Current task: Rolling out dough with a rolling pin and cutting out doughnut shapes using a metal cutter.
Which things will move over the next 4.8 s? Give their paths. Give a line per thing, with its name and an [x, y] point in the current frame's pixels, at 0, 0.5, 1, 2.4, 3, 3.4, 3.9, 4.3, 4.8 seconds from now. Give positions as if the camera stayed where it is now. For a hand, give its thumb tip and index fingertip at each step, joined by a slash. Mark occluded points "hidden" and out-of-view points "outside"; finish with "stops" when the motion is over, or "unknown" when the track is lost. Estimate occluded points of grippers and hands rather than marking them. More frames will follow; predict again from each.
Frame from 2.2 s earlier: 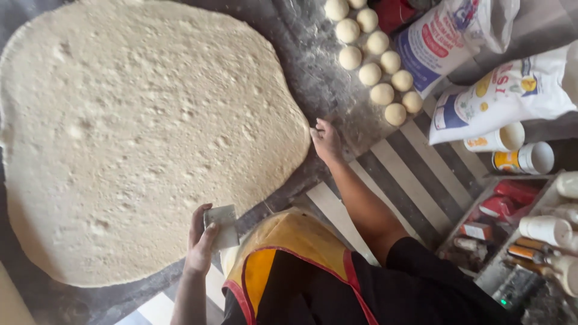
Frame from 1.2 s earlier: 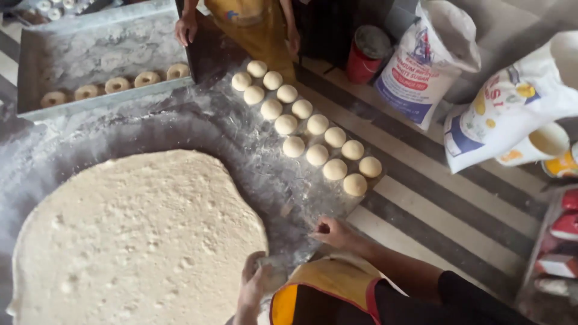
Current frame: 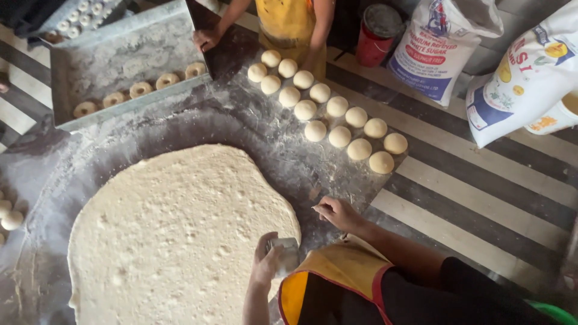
metal doughnut cutter: [284, 255] [288, 257] [288, 252] [285, 260] [287, 261] [285, 265] [293, 272] [241, 196] [244, 165]
left hand: [280, 247]/[276, 234] [284, 245]/[281, 232] [282, 242]/[279, 229] [278, 252]/[275, 240] [281, 253]/[277, 240] [276, 257]/[273, 244] [285, 264]/[279, 252] [247, 197]/[225, 188] [248, 168]/[240, 159]
right hand: [317, 208]/[319, 211] [313, 219]/[314, 219] [307, 217]/[315, 218] [309, 215]/[305, 214] [307, 224]/[303, 227] [305, 228]/[303, 231] [312, 217]/[311, 220] [282, 171]/[279, 170] [253, 164]/[249, 157]

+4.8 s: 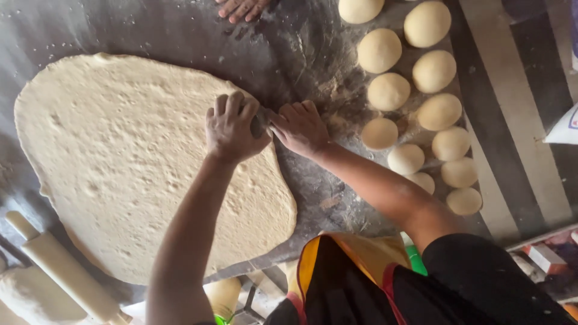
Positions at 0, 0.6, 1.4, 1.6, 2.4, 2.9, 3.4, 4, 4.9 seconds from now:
metal doughnut cutter: [257, 122] [247, 121] [264, 167] [257, 163] [273, 202] [281, 200] [277, 214] [309, 224] [283, 259]
dough trimmings: hidden hidden hidden hidden hidden hidden [320, 207] [322, 209] [328, 247]
left hand: [261, 130]/[253, 107] [247, 105]/[218, 99] [277, 171]/[263, 156] [270, 161]/[251, 153] [282, 203]/[265, 190] [292, 198]/[273, 191] [284, 217]/[260, 207] [320, 230]/[308, 217] [286, 259]/[270, 250]
right hand: [270, 129]/[268, 116] [290, 139]/[288, 135] [283, 155]/[271, 149] [281, 149]/[278, 145] [302, 192]/[293, 182] [300, 189]/[302, 186] [330, 206]/[331, 203] [326, 215]/[318, 211] [336, 252]/[333, 249]

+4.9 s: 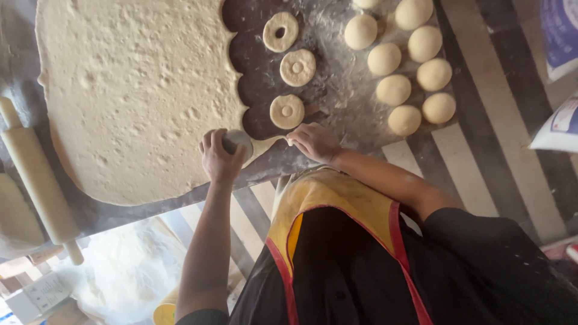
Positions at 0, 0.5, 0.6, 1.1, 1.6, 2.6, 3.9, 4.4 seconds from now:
metal doughnut cutter: [237, 145] [247, 162] [247, 158] [242, 148] [223, 175] [184, 203] [160, 185] [164, 184]
raw doughnut: hidden hidden hidden hidden [259, 145] [237, 144] [229, 127] [243, 126]
dough trimmings: [285, 139] [267, 153] [264, 154] [271, 152] [322, 129] [322, 116] stops
left hand: [241, 146]/[224, 131] [255, 166]/[251, 149] [257, 168]/[252, 152] [252, 150]/[238, 133] [219, 173]/[214, 161] [187, 206]/[178, 187] [161, 192]/[159, 173] [165, 191]/[163, 173]
right hand: [293, 143]/[289, 136] [263, 159]/[256, 149] [264, 157]/[260, 153] [269, 155]/[279, 157] [317, 132]/[323, 119] [235, 149]/[238, 147] [274, 91]/[277, 87] [239, 118]/[244, 120]

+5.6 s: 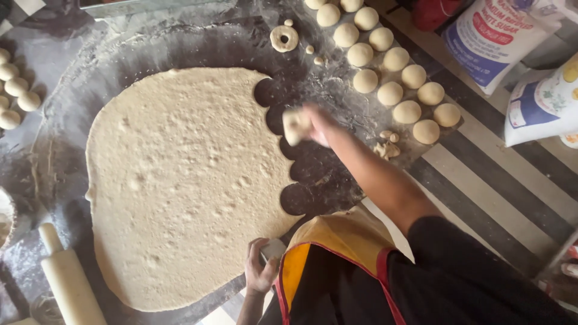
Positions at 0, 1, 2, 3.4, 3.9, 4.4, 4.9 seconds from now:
metal doughnut cutter: [272, 252] [324, 159] [267, 65] [281, 100] [275, 99] [284, 120] [267, 147]
raw doughnut: [294, 126] [302, 36] [302, 36] [302, 36] hidden hidden hidden
dough trimmings: hidden hidden hidden hidden [299, 92] [289, 108] [302, 137]
left hand: [274, 258]/[266, 240] [330, 161]/[298, 142] [276, 68]/[263, 57] [285, 100]/[278, 93] [278, 93]/[258, 93] [295, 125]/[281, 113] [276, 150]/[262, 137]
right hand: [300, 105]/[291, 110] [326, 146]/[320, 159] [282, 65]/[283, 61] [295, 95]/[284, 85] [307, 91]/[309, 91] [295, 115]/[288, 112] [307, 149]/[309, 143]

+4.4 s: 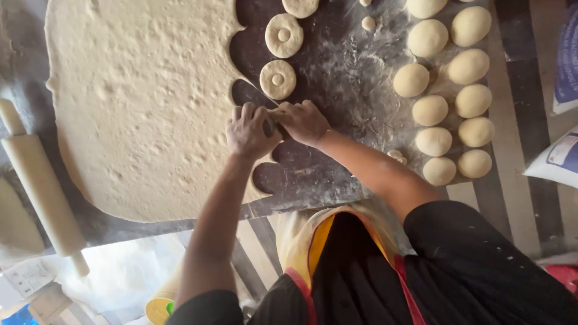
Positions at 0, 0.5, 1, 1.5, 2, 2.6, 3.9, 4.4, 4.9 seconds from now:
metal doughnut cutter: [266, 125] [231, 161] [234, 181] [235, 215] [218, 210] [226, 232] outside outside [233, 0]
dough trimmings: [275, 113] [275, 163] [273, 179] [246, 227] [257, 223] [347, 201] hidden hidden hidden
left hand: [276, 137]/[265, 114] [241, 167]/[228, 148] [244, 181]/[230, 165] [241, 224]/[237, 200] [223, 216]/[213, 198] [224, 238]/[212, 217] outside outside outside
right hand: [280, 125]/[273, 117] [276, 178]/[279, 174] [272, 186]/[272, 181] [245, 228]/[234, 213] [257, 225]/[260, 227] [350, 213]/[358, 205] outside outside outside

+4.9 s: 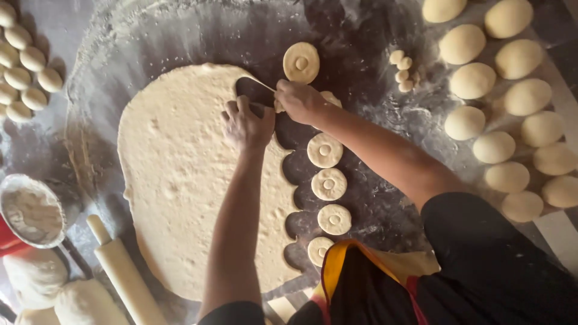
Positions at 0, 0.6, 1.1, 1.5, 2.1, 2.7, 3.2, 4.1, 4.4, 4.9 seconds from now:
metal doughnut cutter: [256, 116] [249, 155] [242, 159] [264, 190] [233, 210] [253, 221] [266, 255] [250, 295] [271, 288] [271, 306]
dough trimmings: [275, 95] [264, 127] [270, 143] [278, 173] [287, 209] [291, 240] [282, 245] [288, 269] [292, 270] [358, 290]
left hand: [267, 110]/[248, 102] [251, 145]/[245, 138] [244, 156]/[227, 146] [273, 190]/[260, 173] [240, 205]/[221, 196] [262, 217]/[247, 206] [270, 259]/[259, 248] [256, 297]/[245, 283] [280, 291]/[267, 274] [269, 307]/[255, 292]
right hand: [279, 101]/[280, 104] [271, 134]/[262, 132] [274, 153]/[268, 147] [277, 182]/[260, 170] [292, 209]/[280, 192] [295, 243]/[290, 234] [281, 258]/[265, 236] [289, 275]/[290, 264] [293, 273]/[289, 257] [367, 297]/[360, 281]

